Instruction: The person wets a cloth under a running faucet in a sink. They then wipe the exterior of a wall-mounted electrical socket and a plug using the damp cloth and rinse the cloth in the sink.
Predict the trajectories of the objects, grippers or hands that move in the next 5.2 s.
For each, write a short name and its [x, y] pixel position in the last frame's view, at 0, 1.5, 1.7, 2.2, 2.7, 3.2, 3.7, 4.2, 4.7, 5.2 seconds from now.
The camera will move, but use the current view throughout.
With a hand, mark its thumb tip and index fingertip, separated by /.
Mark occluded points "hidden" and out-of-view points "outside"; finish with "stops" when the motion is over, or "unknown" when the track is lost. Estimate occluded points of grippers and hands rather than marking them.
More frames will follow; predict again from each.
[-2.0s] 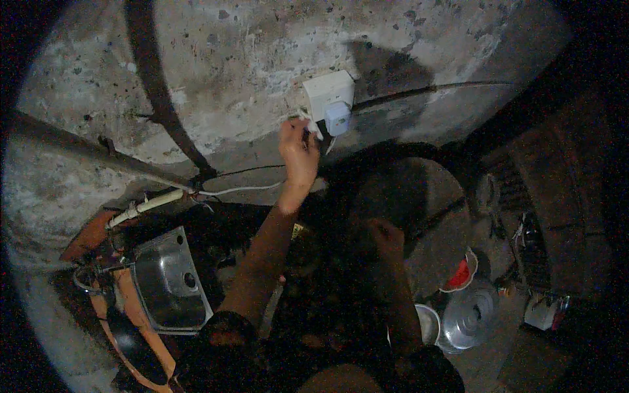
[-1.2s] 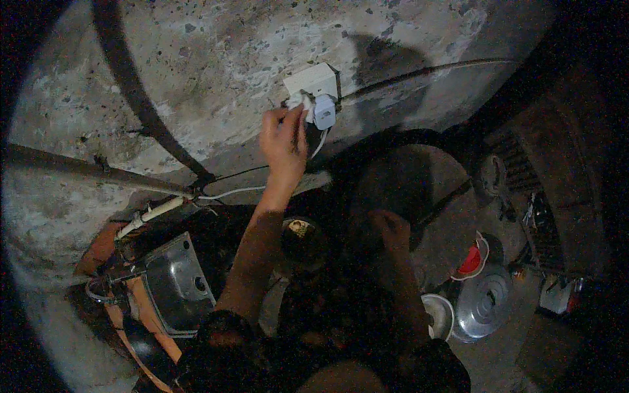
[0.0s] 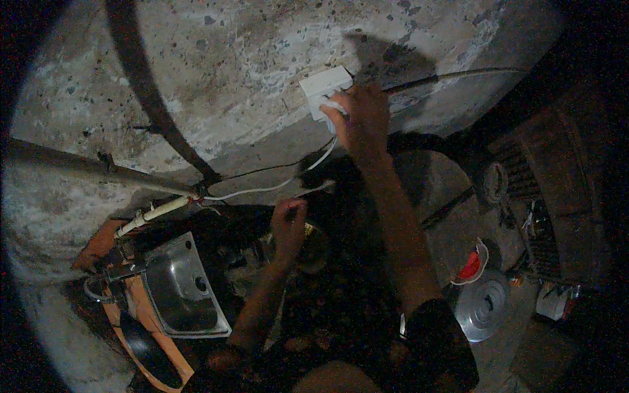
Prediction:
small white cloth: [333, 106] [329, 134] [346, 151] [311, 123] [318, 120] [347, 102] [292, 223] [210, 296] [176, 335] [173, 316]
left hand: [302, 204]/[302, 203] [292, 227]/[290, 225] [288, 232]/[287, 229] [289, 232]/[288, 228] [288, 224]/[287, 221] [298, 221]/[298, 220] [295, 234]/[289, 223] [204, 308]/[204, 308] [177, 345]/[174, 337] [168, 321]/[165, 316]
right hand: [329, 110]/[336, 96] [332, 141]/[340, 137] [350, 150]/[357, 151] [319, 132]/[315, 128] [321, 126]/[318, 121] [347, 113]/[351, 108] [298, 231]/[297, 223] [222, 292]/[218, 286] [176, 326]/[175, 321] [172, 308]/[174, 303]

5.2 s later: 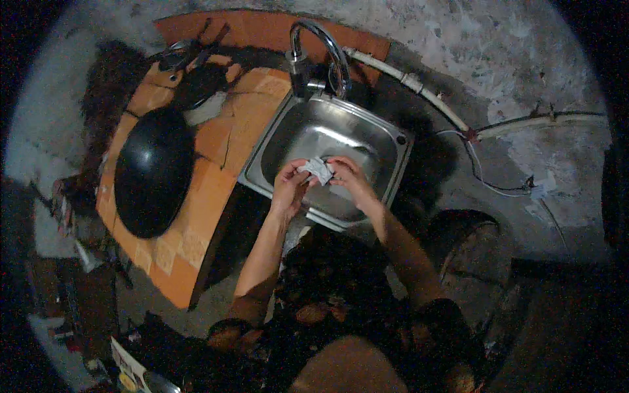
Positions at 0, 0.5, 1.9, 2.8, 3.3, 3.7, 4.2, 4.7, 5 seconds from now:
small white cloth: [316, 170] [311, 139] [335, 145] [332, 143] [337, 126] hidden hidden hidden hidden
chrome faucet handle: [321, 90] [321, 90] [328, 79] [335, 71] stops
left hand: [305, 170]/[306, 161] [274, 133]/[278, 131] [321, 128]/[335, 130] [323, 134]/[322, 132] [308, 107]/[317, 110] [337, 126]/[342, 127] [354, 128]/[354, 121] [326, 122]/[328, 126] [340, 112]/[351, 118]
right hand: [334, 164]/[330, 161] [344, 140]/[340, 138] [322, 94]/[320, 99] [346, 131]/[341, 129] [369, 130]/[364, 125] [351, 122]/[342, 119] [363, 121]/[351, 121] [315, 115]/[318, 108] [337, 117]/[340, 112]

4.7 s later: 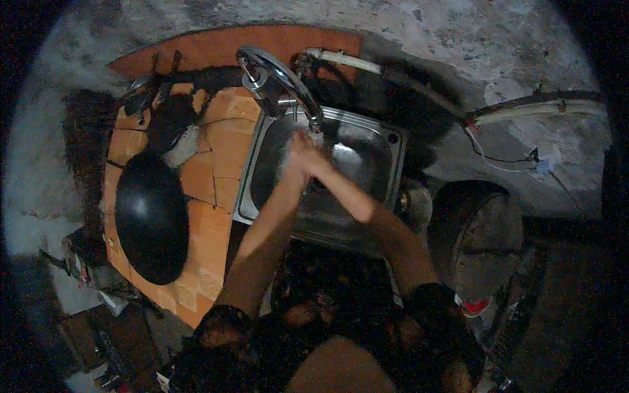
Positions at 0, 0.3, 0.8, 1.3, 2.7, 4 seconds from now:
small white cloth: hidden hidden [313, 151] [319, 146] [312, 155] [321, 138]
left hand: [306, 138]/[311, 137] [320, 123]/[332, 127] [302, 145]/[305, 144] [310, 134]/[322, 134] [310, 135]/[305, 137] [310, 123]/[309, 121]
right hand: [292, 136]/[294, 126] [317, 131]/[319, 121] [324, 145]/[320, 140] [313, 137]/[323, 137] [309, 143]/[309, 143] [313, 108]/[296, 110]

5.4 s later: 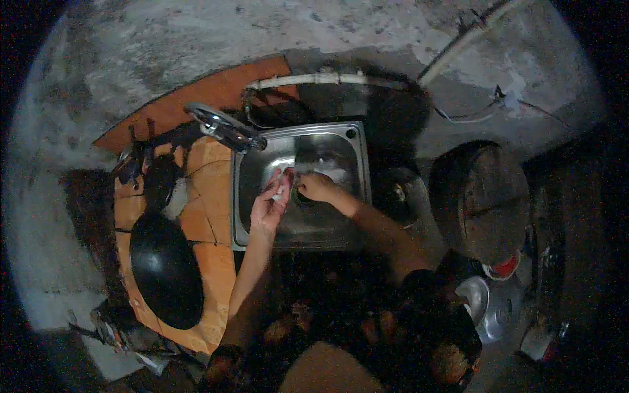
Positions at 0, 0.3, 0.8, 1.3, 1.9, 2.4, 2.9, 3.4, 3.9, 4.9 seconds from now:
small white cloth: [278, 196] hidden hidden hidden [268, 207] [267, 209] [270, 184] [267, 201] hidden hidden
left hand: [278, 186]/[280, 173] [279, 173]/[284, 177] [279, 163]/[283, 172] [276, 193]/[279, 196] [265, 197]/[267, 200] [260, 201]/[266, 199] [274, 189]/[272, 174] [260, 188]/[265, 180] [265, 192]/[270, 196] [260, 203]/[263, 207]
right hand: [301, 186]/[304, 186] [303, 202]/[305, 199] [300, 198]/[300, 192] [373, 86]/[370, 85] [294, 91]/[294, 83] [258, 97]/[256, 99] [301, 161]/[290, 157] [296, 168]/[279, 175] [279, 157]/[288, 166] [260, 140]/[255, 156]

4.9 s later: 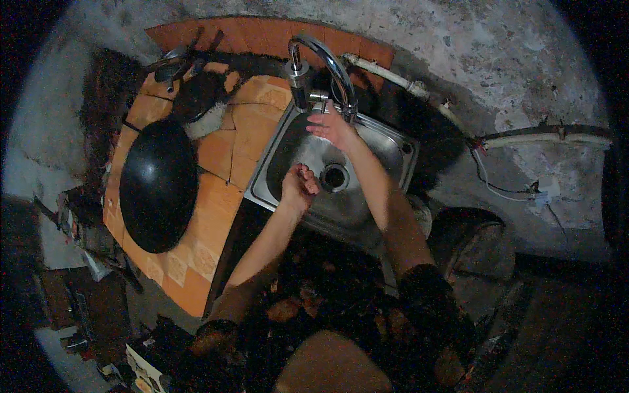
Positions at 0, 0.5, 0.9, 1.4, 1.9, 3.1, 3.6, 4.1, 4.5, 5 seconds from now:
small white cloth: hidden [295, 176] [309, 172] [303, 177] [312, 175] [340, 151] [378, 164] [456, 113] [424, 83] [346, 48]
left hand: [301, 164]/[302, 169] [293, 165]/[295, 168] [307, 164]/[308, 167] [303, 166]/[305, 170] [305, 163]/[311, 159] [345, 143]/[341, 141] [377, 150]/[374, 147] [325, 168]/[325, 170] [312, 175]/[311, 177] [278, 185]/[278, 187]
right hand: [329, 107]/[313, 119] [338, 136]/[325, 137] [345, 140]/[347, 144] [329, 129]/[325, 137] [323, 119]/[321, 117] [365, 160]/[354, 155] [385, 161]/[375, 158] [448, 122]/[453, 114] [409, 94]/[412, 86] [333, 67]/[332, 59]

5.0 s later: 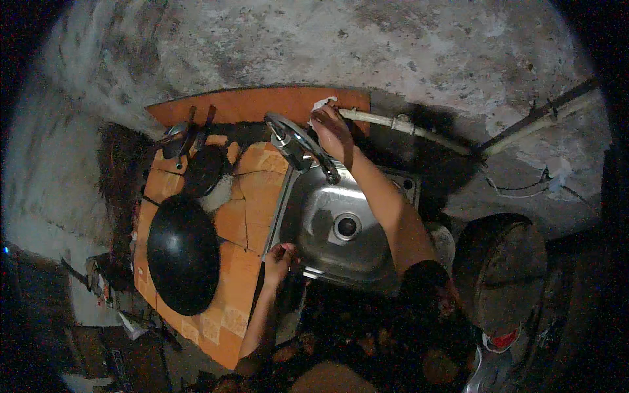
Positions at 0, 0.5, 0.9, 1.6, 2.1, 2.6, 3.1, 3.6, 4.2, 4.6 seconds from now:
small white cloth: [324, 103] [343, 123] [383, 123] [427, 139] [424, 133] [390, 127] [398, 128] [401, 128] [362, 116] [349, 111]
left hand: [290, 248]/[291, 250] [299, 234]/[301, 238] [305, 231]/[306, 236] [335, 224]/[337, 226] [320, 227]/[321, 231] [307, 237]/[309, 239] [299, 238]/[300, 239] [303, 233]/[304, 236] [293, 239]/[295, 242] [303, 235]/[305, 238]
right hand: [317, 125]/[314, 117] [354, 125]/[347, 120] [389, 129]/[385, 121] [440, 147]/[438, 134] [424, 140]/[424, 141] [393, 127]/[390, 132] [401, 130]/[394, 134] [409, 129]/[399, 133] [361, 117]/[360, 124] [343, 112]/[345, 115]

